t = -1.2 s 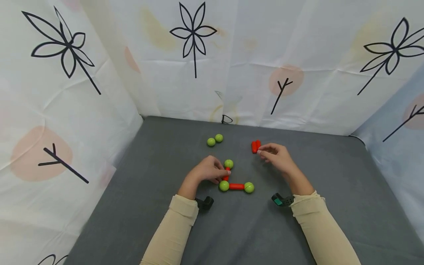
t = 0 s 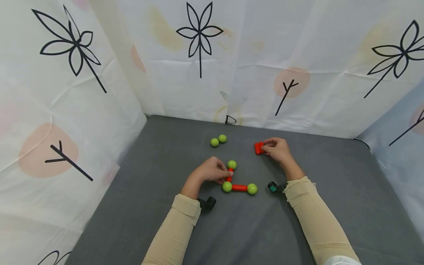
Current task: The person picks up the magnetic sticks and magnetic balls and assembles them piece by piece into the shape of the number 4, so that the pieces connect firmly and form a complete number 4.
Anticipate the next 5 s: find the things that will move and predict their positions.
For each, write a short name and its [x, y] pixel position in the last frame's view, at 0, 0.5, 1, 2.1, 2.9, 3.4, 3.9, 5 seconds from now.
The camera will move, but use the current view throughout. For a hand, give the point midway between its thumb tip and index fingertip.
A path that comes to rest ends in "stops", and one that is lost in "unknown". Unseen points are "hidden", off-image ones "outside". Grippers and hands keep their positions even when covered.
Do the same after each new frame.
red magnetic stick: [262, 147] [265, 146] [263, 152] [252, 172] [253, 175] stops
right hand: [263, 146] [266, 144] [265, 151] [255, 172] stops

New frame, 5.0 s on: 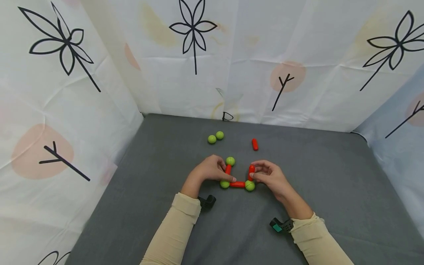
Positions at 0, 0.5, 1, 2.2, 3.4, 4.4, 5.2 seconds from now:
green magnetic ball: [220, 135] [220, 135] [220, 135] [220, 135] [220, 135] [235, 140] [247, 160]
right hand: [251, 171] [251, 170] [252, 170] [244, 138] [220, 135] [234, 140] [247, 160]

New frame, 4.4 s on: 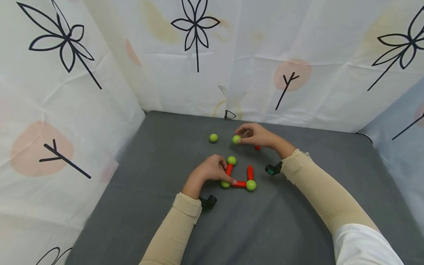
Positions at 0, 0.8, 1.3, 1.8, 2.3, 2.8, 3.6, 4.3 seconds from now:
green magnetic ball: [237, 140] [249, 160] stops
right hand: [236, 139] [249, 160] [249, 163] [246, 164] [247, 164] [248, 164] [260, 143] [257, 142]

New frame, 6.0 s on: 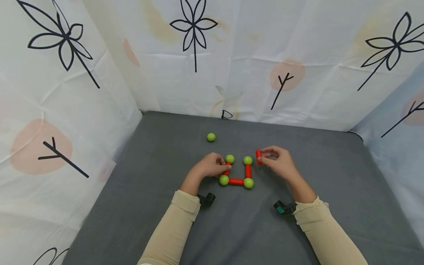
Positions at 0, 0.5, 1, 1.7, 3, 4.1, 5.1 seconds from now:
red magnetic stick: [259, 157] [257, 172] [256, 187] [253, 194] [250, 195] [247, 190] [247, 190]
left hand: [227, 170] [227, 170] [228, 170] [228, 170] [228, 169] [221, 149] [209, 132]
right hand: [260, 156] [259, 169] [258, 185] [255, 194] [250, 193] [250, 188] [250, 187]

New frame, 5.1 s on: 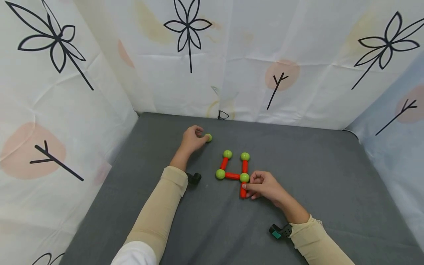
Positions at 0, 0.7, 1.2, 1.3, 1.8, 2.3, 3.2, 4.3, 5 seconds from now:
green magnetic ball: [208, 138] [207, 138] [213, 153] [215, 157] [234, 189] [242, 203] [242, 203] [242, 204] [242, 200]
left hand: [205, 133] [206, 138] [212, 153] [215, 158] [234, 191] [242, 207] [242, 206] [226, 181] [221, 173]
right hand: [247, 188] [246, 188] [247, 188] [247, 187] [247, 187] [246, 187] [247, 187] [250, 182] [248, 177]

